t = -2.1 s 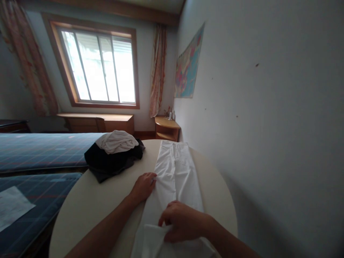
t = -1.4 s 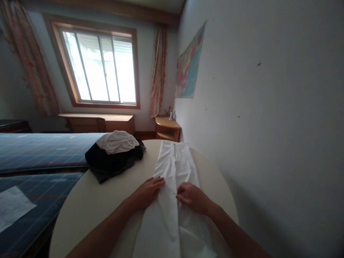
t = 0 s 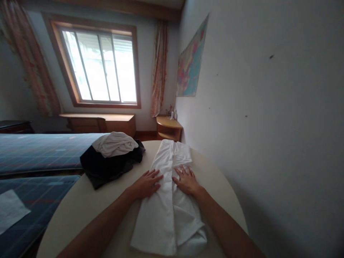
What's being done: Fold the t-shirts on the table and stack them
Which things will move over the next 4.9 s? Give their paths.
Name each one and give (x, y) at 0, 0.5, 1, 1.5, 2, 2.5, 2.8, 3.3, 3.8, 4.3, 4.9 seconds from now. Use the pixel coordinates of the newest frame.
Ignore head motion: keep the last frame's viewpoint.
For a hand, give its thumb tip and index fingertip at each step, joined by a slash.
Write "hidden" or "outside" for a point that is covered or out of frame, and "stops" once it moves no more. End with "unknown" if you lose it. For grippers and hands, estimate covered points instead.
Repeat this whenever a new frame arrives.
left hand: (160, 185)/(164, 177) (191, 255)/(192, 229) (183, 237)/(187, 236) outside (182, 257)/(186, 252) (163, 235)/(172, 238) (161, 234)/(165, 237) (152, 208)/(154, 205) (143, 199)/(144, 196) (141, 196)/(142, 193) (142, 195)/(143, 194)
right hand: (172, 178)/(176, 168) (187, 197)/(183, 192) (202, 248)/(200, 240) outside outside (178, 210)/(174, 212) (176, 207)/(173, 209) (165, 220)/(169, 218) (166, 223)/(161, 216) (171, 239)/(158, 230) outside/(155, 257)

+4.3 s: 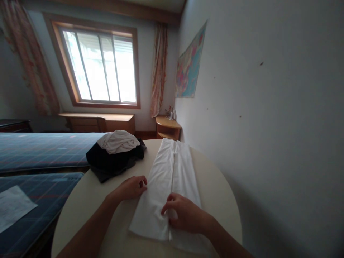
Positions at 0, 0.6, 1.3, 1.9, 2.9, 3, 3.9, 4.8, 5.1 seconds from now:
white t-shirt: (170, 186) (170, 187) (172, 187) (172, 189) (173, 178) (173, 177) (173, 176) (172, 189) (172, 192)
left hand: (145, 188)/(145, 186) (146, 187)/(147, 187) (175, 234)/(180, 221) (163, 211)/(163, 211) (152, 224)/(162, 191) (151, 223)/(164, 189) (156, 179)/(158, 180) (144, 213)/(149, 208) (149, 204)/(154, 193)
right hand: (173, 222)/(162, 216) (162, 248)/(160, 237) (188, 196)/(183, 186) (178, 230)/(172, 209) (177, 195)/(179, 201) (177, 194)/(179, 200) (195, 205)/(189, 199) (195, 217)/(186, 208) (198, 215)/(189, 208)

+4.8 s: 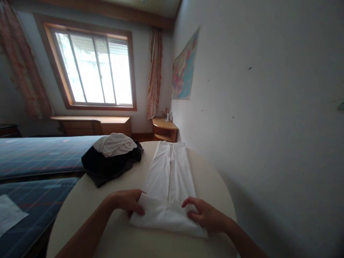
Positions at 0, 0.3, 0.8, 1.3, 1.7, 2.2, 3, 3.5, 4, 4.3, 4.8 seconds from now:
white t-shirt: (169, 190) (169, 193) (168, 181) (169, 182) (171, 202) (170, 202) (171, 196) (170, 205) (171, 208) (172, 204) (170, 202)
left hand: (142, 215)/(147, 210) (147, 206)/(152, 195) (152, 174)/(151, 166) (146, 214)/(153, 215) (156, 228)/(160, 225) (154, 209)/(158, 203) (163, 173)/(165, 165) (162, 195)/(162, 181) (152, 193)/(154, 191) (154, 177)/(155, 177) (154, 166)/(155, 164)
right hand: (192, 216)/(184, 209) (195, 215)/(187, 208) (183, 181)/(181, 174) (185, 215)/(183, 217) (185, 229)/(182, 228) (183, 208)/(182, 202) (178, 171)/(177, 166) (176, 195)/(176, 182) (184, 192)/(184, 190) (185, 178)/(185, 178) (179, 163)/(177, 162)

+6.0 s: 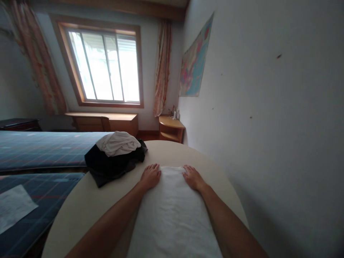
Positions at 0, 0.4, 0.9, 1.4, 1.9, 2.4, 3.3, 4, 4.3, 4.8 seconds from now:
white t-shirt: (173, 211) (173, 211) (174, 201) (173, 224) (173, 221) (166, 222) (181, 196) (206, 167) stops
left hand: (160, 171)/(159, 166) (154, 168)/(156, 165) (156, 156)/(158, 153) (145, 196)/(151, 190) (140, 241)/(147, 232) (162, 207)/(165, 188) (149, 186)/(150, 179) (155, 199)/(154, 186) stops
right hand: (183, 172)/(183, 167) (187, 171)/(187, 168) (193, 160)/(191, 157) (207, 202)/(200, 198) (211, 249)/(205, 242) (167, 218)/(167, 191) (164, 215)/(159, 199) (185, 161)/(188, 156) (187, 158)/(191, 154) (177, 169)/(183, 163)

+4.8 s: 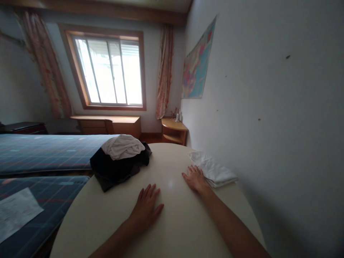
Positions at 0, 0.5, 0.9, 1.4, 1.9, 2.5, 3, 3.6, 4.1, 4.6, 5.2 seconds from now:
off-white t-shirt: (123, 147) (123, 147) (126, 145) (129, 145) (178, 195) (174, 192) (168, 202) (166, 194) (167, 192) (173, 197) (171, 183)
left hand: (161, 205)/(159, 191) (156, 191)/(154, 181) (125, 153)/(125, 145) (125, 146)/(127, 143) (171, 183)/(176, 181) (168, 197)/(172, 183) (168, 192)/(166, 199) (162, 189)/(159, 176) (151, 174)/(150, 171) (166, 201)/(170, 193) (154, 180)/(155, 170)
right hand: (183, 173)/(188, 167) (180, 188)/(185, 178) unknown

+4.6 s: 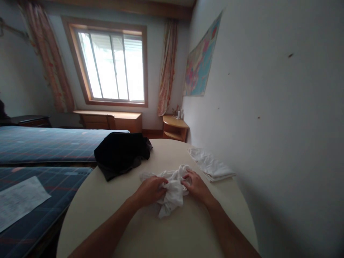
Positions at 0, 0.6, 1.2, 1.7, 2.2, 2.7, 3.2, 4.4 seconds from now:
off-white t-shirt: (172, 188) (170, 175) (169, 171) (168, 179) (168, 176) (164, 177) (163, 175) (171, 179)
left hand: (165, 190)/(169, 184) (155, 171)/(156, 162) (141, 160)/(141, 159) (154, 177)/(154, 172) (134, 158)/(132, 159) (139, 175)/(134, 163) (135, 161)/(134, 156) (138, 162)/(139, 162)
right hand: (182, 182)/(184, 179) (192, 174)/(190, 165) (203, 164)/(202, 163) (181, 185)/(177, 178) (201, 166)/(201, 166) (182, 188)/(181, 176) (195, 167)/(194, 167) (209, 168)/(203, 169)

